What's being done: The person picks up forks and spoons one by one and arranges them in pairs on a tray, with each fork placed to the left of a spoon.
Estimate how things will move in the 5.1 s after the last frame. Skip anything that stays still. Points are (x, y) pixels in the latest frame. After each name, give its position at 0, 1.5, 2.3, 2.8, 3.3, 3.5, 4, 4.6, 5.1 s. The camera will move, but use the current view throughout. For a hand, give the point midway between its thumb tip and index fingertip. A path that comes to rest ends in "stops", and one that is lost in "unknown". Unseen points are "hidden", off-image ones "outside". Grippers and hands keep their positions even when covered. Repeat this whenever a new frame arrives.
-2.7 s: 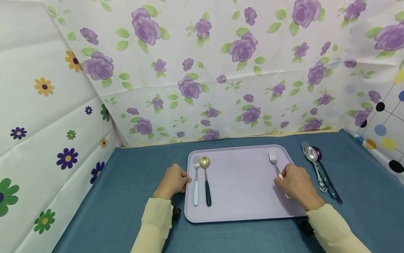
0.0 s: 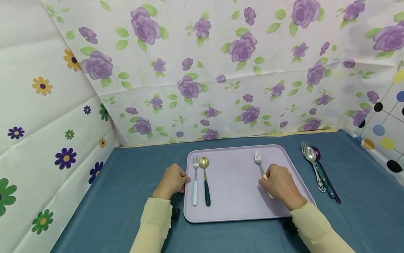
cream-handled fork: (264, 174) (256, 175) (254, 175) (251, 175) (248, 176) (246, 176) (243, 176) (241, 178) (239, 179)
right hand: (260, 178) (253, 179) (251, 179) (248, 180) (245, 180) (244, 180) (240, 182) (238, 182) (236, 182)

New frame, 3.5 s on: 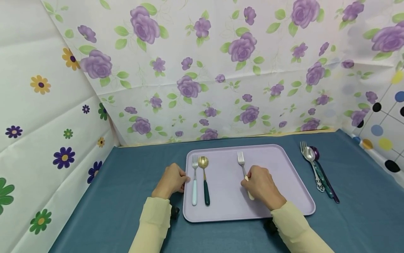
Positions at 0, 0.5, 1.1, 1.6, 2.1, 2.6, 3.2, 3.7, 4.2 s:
cream-handled fork: (246, 176) (242, 176) (240, 177) (238, 178) stops
right hand: (243, 180) (239, 181) (237, 182) (236, 182) (234, 182) (233, 182) (232, 182) (239, 177) (253, 174)

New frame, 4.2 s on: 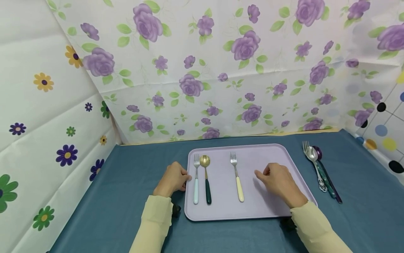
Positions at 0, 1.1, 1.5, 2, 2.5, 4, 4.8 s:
right hand: (255, 174) (279, 171) (286, 170) (293, 172) (299, 172) (312, 175) (313, 179)

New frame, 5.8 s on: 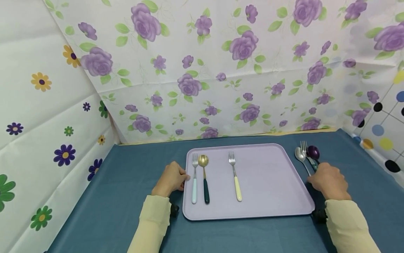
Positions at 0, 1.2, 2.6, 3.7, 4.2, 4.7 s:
right hand: (310, 177) (307, 179) (305, 180) (301, 178) (299, 179) (295, 178)

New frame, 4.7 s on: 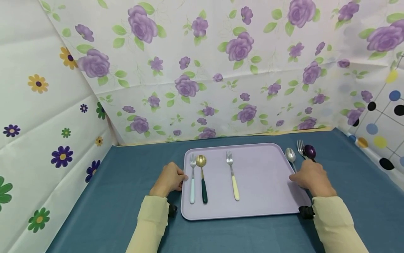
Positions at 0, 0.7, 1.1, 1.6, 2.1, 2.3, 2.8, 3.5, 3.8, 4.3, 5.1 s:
silver spoon with ornate handle: (296, 171) (287, 171) (280, 172) (276, 173) (271, 174) (270, 174) (267, 174) (264, 175) (263, 175) (259, 175) (255, 175)
right hand: (291, 177) (284, 178) (277, 180) (272, 180) (267, 181) (266, 182) (264, 182) (260, 182) (259, 183) (257, 183) (253, 184)

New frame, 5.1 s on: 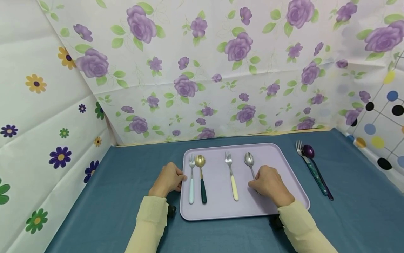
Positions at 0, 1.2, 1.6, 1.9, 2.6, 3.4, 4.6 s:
silver spoon with ornate handle: (254, 175) (246, 175) (245, 175) (244, 175) stops
right hand: (252, 184) (246, 185) (245, 184) (244, 184) (242, 184) stops

